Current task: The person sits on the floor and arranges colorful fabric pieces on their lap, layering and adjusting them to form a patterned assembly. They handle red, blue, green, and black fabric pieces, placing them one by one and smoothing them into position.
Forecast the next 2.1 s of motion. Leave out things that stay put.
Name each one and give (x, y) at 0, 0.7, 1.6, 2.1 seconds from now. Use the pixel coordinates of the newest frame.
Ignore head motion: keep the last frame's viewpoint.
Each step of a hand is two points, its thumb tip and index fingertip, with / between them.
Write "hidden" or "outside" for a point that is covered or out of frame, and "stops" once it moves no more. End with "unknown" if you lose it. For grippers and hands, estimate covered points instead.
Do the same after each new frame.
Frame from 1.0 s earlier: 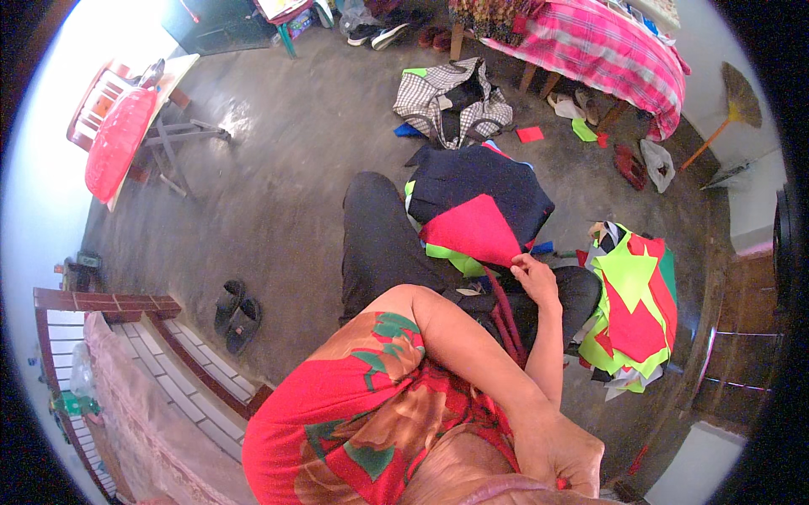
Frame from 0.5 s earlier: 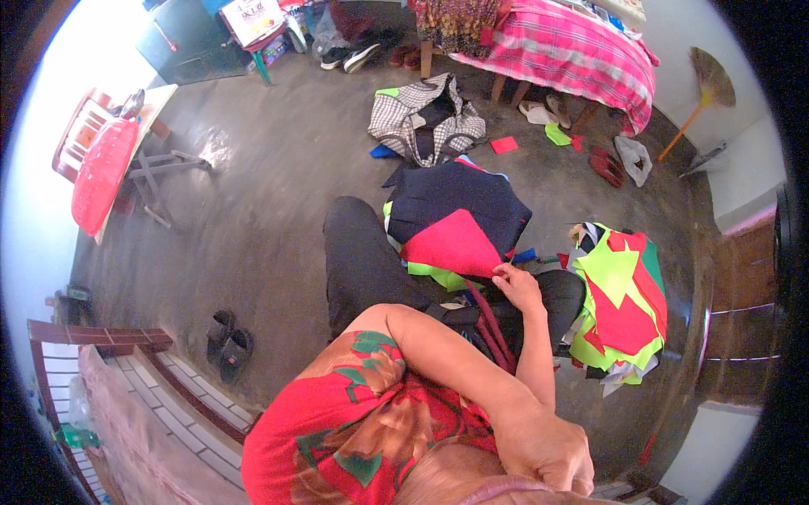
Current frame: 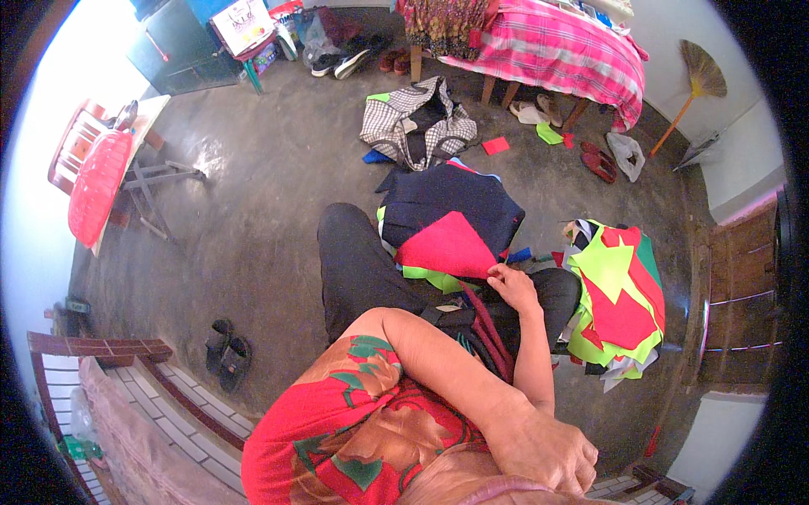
left hand: outside/(544, 498) outside/(541, 492) outside/(539, 489) outside

